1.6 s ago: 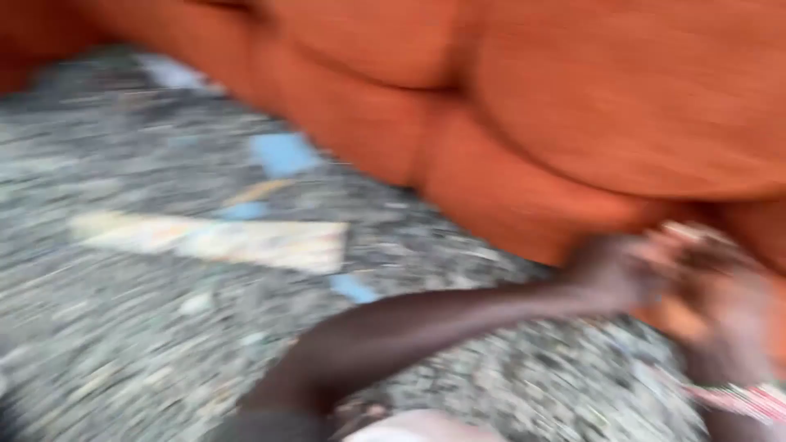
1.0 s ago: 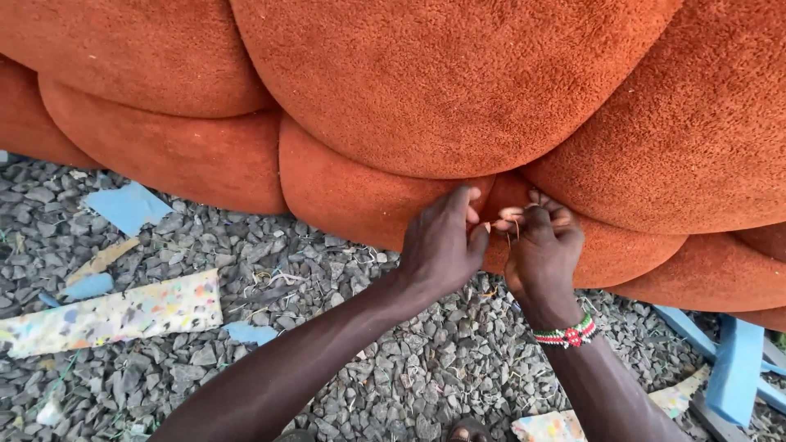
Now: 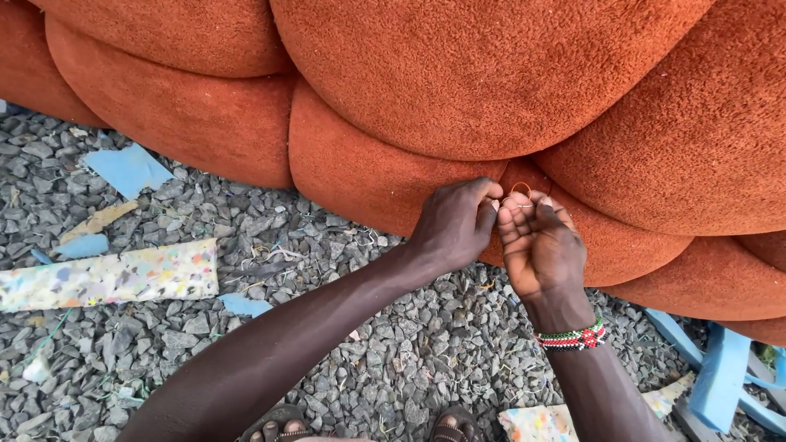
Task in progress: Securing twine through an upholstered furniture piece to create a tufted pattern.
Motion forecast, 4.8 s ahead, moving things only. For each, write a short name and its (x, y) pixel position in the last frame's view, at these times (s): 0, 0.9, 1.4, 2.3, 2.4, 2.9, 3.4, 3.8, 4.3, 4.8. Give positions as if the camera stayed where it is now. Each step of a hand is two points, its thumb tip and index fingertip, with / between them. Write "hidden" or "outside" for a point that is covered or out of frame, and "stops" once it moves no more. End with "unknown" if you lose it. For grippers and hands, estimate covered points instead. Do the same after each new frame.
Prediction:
orange twine: (519, 187) (506, 177) (538, 210) (527, 219) (526, 219) (522, 220) (517, 222) (540, 222) hidden hidden
metal upholstery needle: (523, 205) (518, 196) (544, 202) (547, 182) (551, 181) (551, 186) (551, 191) (562, 193) hidden hidden
left hand: (492, 205)/(504, 193) (478, 208)/(493, 197) (480, 209)/(494, 200) (514, 194)/(528, 166) (505, 195)/(529, 161) (493, 202)/(511, 178) (484, 201)/(503, 181) (491, 200)/(506, 184) (506, 198)/(507, 190) (512, 211)/(516, 197)
right hand: (543, 201)/(533, 198) (534, 189)/(522, 189) (556, 189)/(550, 189) (535, 186)/(542, 178) (542, 189)/(549, 179) (545, 195)/(543, 182) (557, 195)/(551, 187) (565, 197)/(562, 188) (558, 195)/(563, 197) (542, 210)/(555, 195)

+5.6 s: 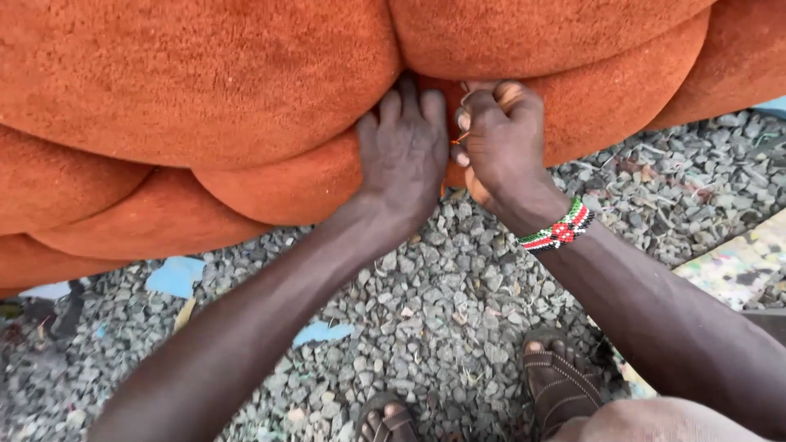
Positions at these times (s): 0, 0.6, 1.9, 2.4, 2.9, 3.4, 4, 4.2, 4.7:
orange twine: (458, 139) hidden hidden (448, 137) (442, 157) (438, 171) (448, 154) (452, 158) (452, 150)
metal upholstery needle: (465, 91) hidden hidden hidden (453, 107) (456, 105) (461, 102) (463, 108) (458, 100)
left hand: (429, 128)/(432, 111) (426, 120)/(426, 96) (399, 160)/(389, 122) (422, 140)/(410, 104) (397, 162)/(392, 111) (383, 167)/(387, 125) (391, 162)/(383, 110) (389, 160)/(392, 109) (386, 144)/(394, 130)
right hand: (468, 103)/(459, 94) (462, 118)/(459, 101) (441, 110)/(456, 95) (456, 79)/(461, 90) (449, 116)/(453, 95) (472, 113)/(457, 102) (473, 116)/(458, 110) (472, 112)/(461, 105) (474, 108)/(471, 95)

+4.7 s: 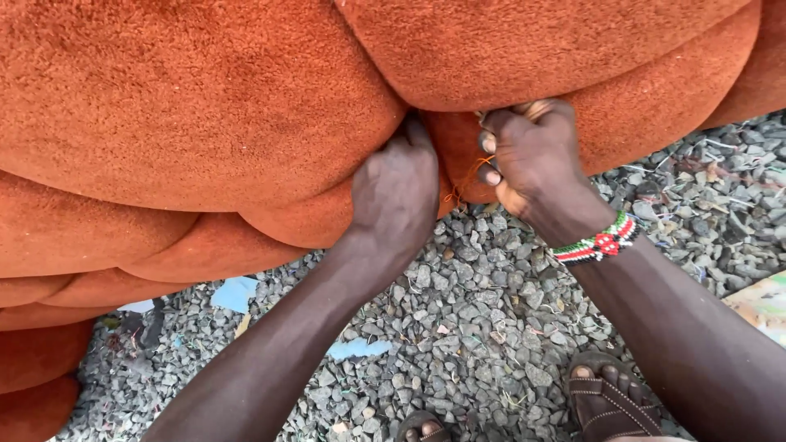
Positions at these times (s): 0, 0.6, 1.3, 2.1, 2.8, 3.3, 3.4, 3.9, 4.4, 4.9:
orange twine: (470, 172) hidden hidden (465, 158) (436, 121) (473, 119) (470, 116) (462, 117) (480, 118) (480, 125)
metal upholstery needle: (479, 118) hidden hidden (422, 134) (412, 130) (450, 133) (447, 129) hidden hidden hidden
left hand: (408, 169)/(414, 154) (416, 145)/(409, 147) (410, 141)/(406, 152) (396, 159)/(394, 157) (394, 142)/(381, 151) (395, 142)/(388, 156) (393, 137)/(390, 157) (396, 135)/(391, 158) (408, 123)/(403, 154) (415, 142)/(407, 159)
right hand: (490, 128)/(485, 118) (461, 128)/(466, 108) (469, 126)/(456, 123) (505, 208)/(494, 204) (443, 120)/(434, 128) (469, 125)/(474, 130) (468, 124)/(471, 126) (458, 118)/(466, 125) (473, 114)/(481, 124) (478, 128)/(478, 134)

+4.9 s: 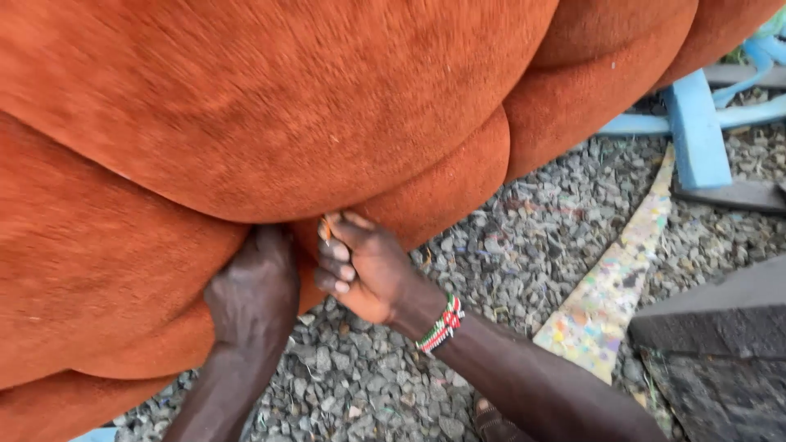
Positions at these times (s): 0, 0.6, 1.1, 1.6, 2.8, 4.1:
left hand: (274, 245)/(270, 263) (271, 252)/(281, 270) (283, 258)/(295, 266) (283, 250)/(291, 257) (268, 284)/(270, 243) (300, 248)/(294, 257)
right hand: (329, 228)/(328, 236) (335, 235)/(341, 238) (336, 232)/(334, 234) (333, 227)/(326, 232) (285, 266)/(272, 229) (303, 267)/(299, 259)

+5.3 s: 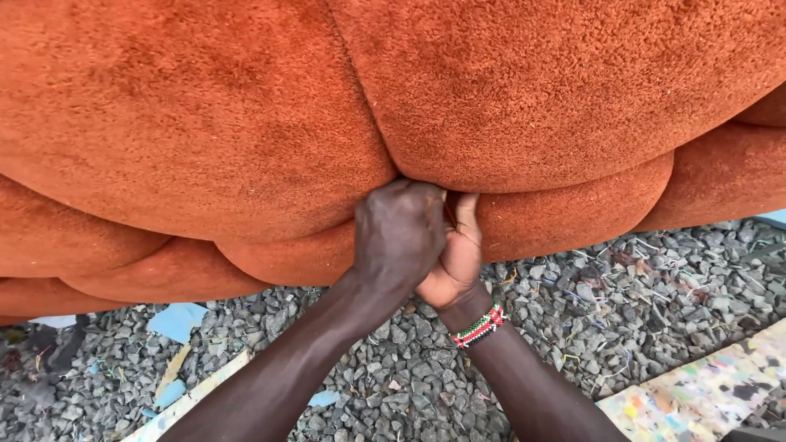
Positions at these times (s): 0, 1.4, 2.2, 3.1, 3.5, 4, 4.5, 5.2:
orange twine: hidden hidden hidden hidden hidden (449, 192) (459, 202) (471, 215)
left hand: (442, 205)/(434, 217) (439, 205)/(435, 211) (380, 203)/(390, 231) (385, 240)/(392, 207) (380, 249)/(389, 216) (369, 268)/(387, 233) (371, 257)/(389, 227) (396, 267)/(388, 233)
right hand: (472, 185)/(432, 186) (472, 191)/(439, 196) (461, 191)/(459, 216) (464, 195)/(464, 212) (450, 194)/(453, 201) (446, 205)/(450, 191) (453, 192)/(447, 194) (409, 223)/(433, 190)

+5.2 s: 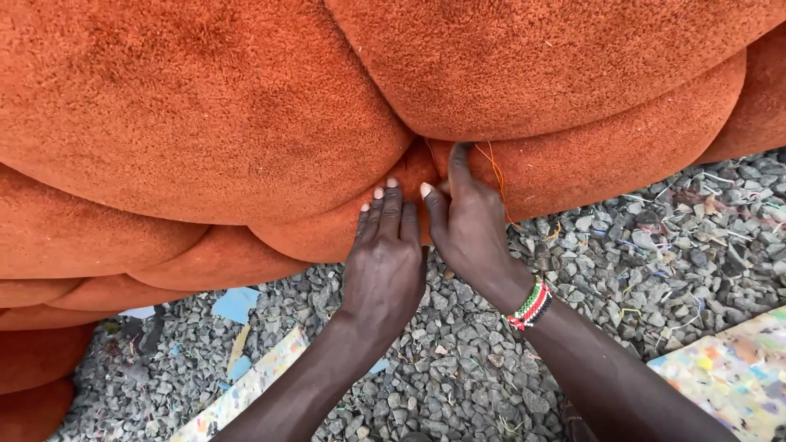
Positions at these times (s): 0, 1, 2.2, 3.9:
orange twine: (496, 172) (496, 172) hidden (220, 294)
left hand: (421, 233)/(408, 200) (369, 219)/(374, 225) (393, 197)/(394, 195) (315, 253)/(322, 245)
right hand: (428, 187)/(450, 147) (409, 171)/(423, 192) (396, 197)/(375, 188) outside

